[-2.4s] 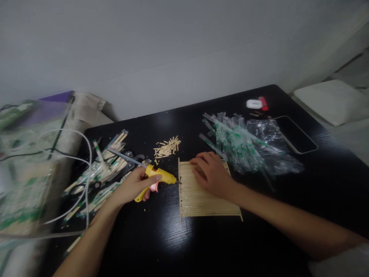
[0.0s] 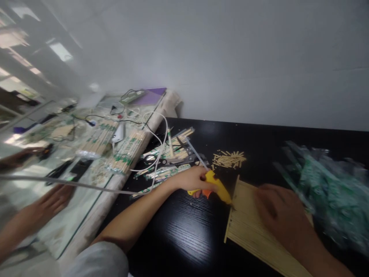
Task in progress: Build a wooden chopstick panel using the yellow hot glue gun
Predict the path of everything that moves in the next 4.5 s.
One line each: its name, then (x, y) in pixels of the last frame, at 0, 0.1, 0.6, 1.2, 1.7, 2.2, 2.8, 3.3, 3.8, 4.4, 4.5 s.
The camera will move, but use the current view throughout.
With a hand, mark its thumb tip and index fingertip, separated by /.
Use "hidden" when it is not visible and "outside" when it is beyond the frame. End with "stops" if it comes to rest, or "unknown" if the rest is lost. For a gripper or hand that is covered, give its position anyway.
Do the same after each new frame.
yellow hot glue gun: (216, 185) (216, 184) (212, 182) (213, 174) (213, 177) (212, 176) (212, 177) (210, 176) stops
left hand: (219, 192)/(213, 191) (218, 191)/(212, 192) (217, 187)/(210, 189) (219, 177)/(207, 183) (218, 181)/(206, 186) (217, 180)/(205, 183) (217, 181)/(205, 184) (215, 180)/(204, 182) (217, 176)/(204, 180) (216, 173)/(204, 179) (215, 173)/(205, 180)
right hand: (258, 197)/(255, 194) (258, 196)/(256, 196) (258, 195)/(254, 195) (257, 195)/(253, 195) (256, 195)/(253, 195) (256, 194)/(253, 195) (256, 195)/(254, 196) (255, 195)/(253, 196) (256, 195)/(254, 197) (255, 195)/(248, 192) (255, 195)/(248, 191)

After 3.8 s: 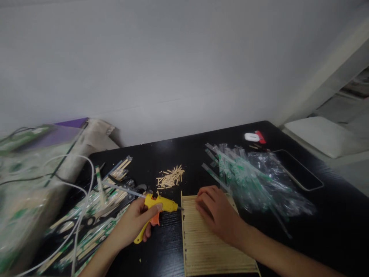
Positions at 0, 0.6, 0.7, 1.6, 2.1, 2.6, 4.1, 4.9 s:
yellow hot glue gun: (159, 203) (159, 204) (159, 204) (159, 204) (159, 204) (158, 199) (160, 214) (161, 223)
right hand: (199, 204)/(199, 207) (199, 204)/(194, 204) (199, 204)/(193, 203) (199, 205)/(193, 203) (199, 204)/(193, 202) (198, 205)/(194, 203) stops

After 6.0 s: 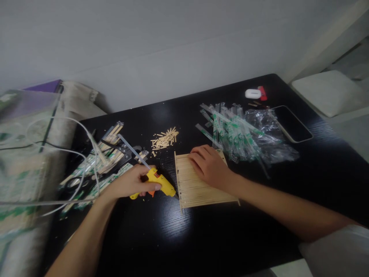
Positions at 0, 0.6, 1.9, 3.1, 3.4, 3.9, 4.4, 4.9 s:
yellow hot glue gun: (159, 181) (165, 182) (156, 194) (157, 190) (157, 190) (154, 191) (135, 150) (168, 140)
wooden chopstick panel: (204, 180) (204, 180) (202, 177) (192, 176) (193, 177) (192, 174) (192, 173) (194, 182)
left hand: (162, 187)/(160, 185) (166, 184)/(161, 186) (162, 189)/(157, 186) (160, 184)/(154, 187) (160, 184)/(154, 184) (158, 185)/(153, 185) (142, 156)/(141, 149) (164, 147)/(165, 134)
right hand: (191, 161)/(188, 159) (191, 158)/(188, 158) (191, 155)/(189, 157) (212, 161)/(203, 155) (197, 167)/(194, 156) (196, 165)/(197, 150) (197, 164)/(197, 150) (200, 170)/(196, 155)

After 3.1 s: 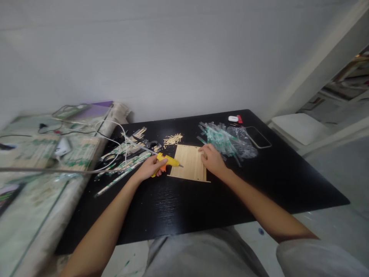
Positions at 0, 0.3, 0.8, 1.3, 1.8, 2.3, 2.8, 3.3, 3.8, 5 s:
yellow hot glue gun: (167, 160) (167, 160) (165, 160) (160, 132) (177, 132) (196, 137) stops
wooden chopstick panel: (189, 163) (190, 163) (190, 164) (189, 163) (191, 168) (189, 173) (190, 171) (190, 170) (191, 175) (191, 176)
black cutting pliers: (145, 149) (145, 149) (145, 149) (145, 149) (145, 149) (145, 149) (139, 151) (133, 153) (138, 150) (180, 158)
left hand: (169, 160)/(163, 165) (169, 160)/(163, 164) (168, 159)/(162, 164) (162, 139)/(161, 137) (174, 139)/(176, 131) (187, 143)/(195, 136) (157, 144)/(160, 137) (125, 161)/(125, 157) (132, 156)/(135, 151) (177, 168)/(174, 156)
right hand: (203, 154)/(198, 151) (193, 157)/(192, 151) (193, 158)/(195, 149) (194, 157)/(194, 149) (195, 161)/(193, 151) (193, 165)/(190, 155) (194, 158)/(192, 151) (192, 164)/(192, 152) (190, 174)/(187, 157) (185, 158)/(188, 167)

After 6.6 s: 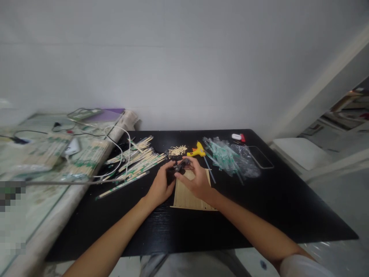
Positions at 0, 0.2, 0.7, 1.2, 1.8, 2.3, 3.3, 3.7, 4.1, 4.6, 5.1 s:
wooden chopstick panel: (193, 190) (193, 190) (193, 188) (193, 192) (195, 165) (187, 179) (187, 184) (185, 189) (183, 192) (191, 198) (199, 200)
black cutting pliers: (176, 168) (176, 171) (165, 162) (163, 162) (163, 162) (162, 161) (164, 164) (166, 165) stops
left hand: (174, 178)/(174, 165) (174, 178)/(175, 171) (169, 167)/(166, 174) (168, 167)/(165, 173) (166, 166)/(164, 170) (163, 166)/(162, 162) (162, 172)/(162, 170) (164, 173)/(164, 171) (165, 174)/(166, 169) stops
right hand: (176, 175)/(182, 158) (176, 175)/(181, 162) (191, 194)/(189, 170) (190, 189)/(187, 166) (204, 167)/(214, 171) (196, 194)/(193, 199) (191, 205)/(194, 205) (190, 167)/(189, 166) (178, 158)/(184, 167) (181, 157)/(177, 156) (180, 157)/(175, 157)

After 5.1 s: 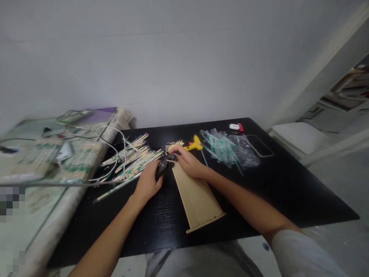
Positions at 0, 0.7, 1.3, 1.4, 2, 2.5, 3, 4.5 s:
wooden chopstick panel: (197, 195) (202, 193) (202, 194) (202, 194) (202, 192) (201, 189) (200, 190) (194, 188)
left hand: (160, 173)/(164, 165) (162, 174)/(166, 165) (161, 174)/(166, 168) (161, 174)/(165, 168) (163, 175)/(168, 165) (164, 174)/(168, 167) (165, 174)/(169, 166) (164, 168)/(161, 173)

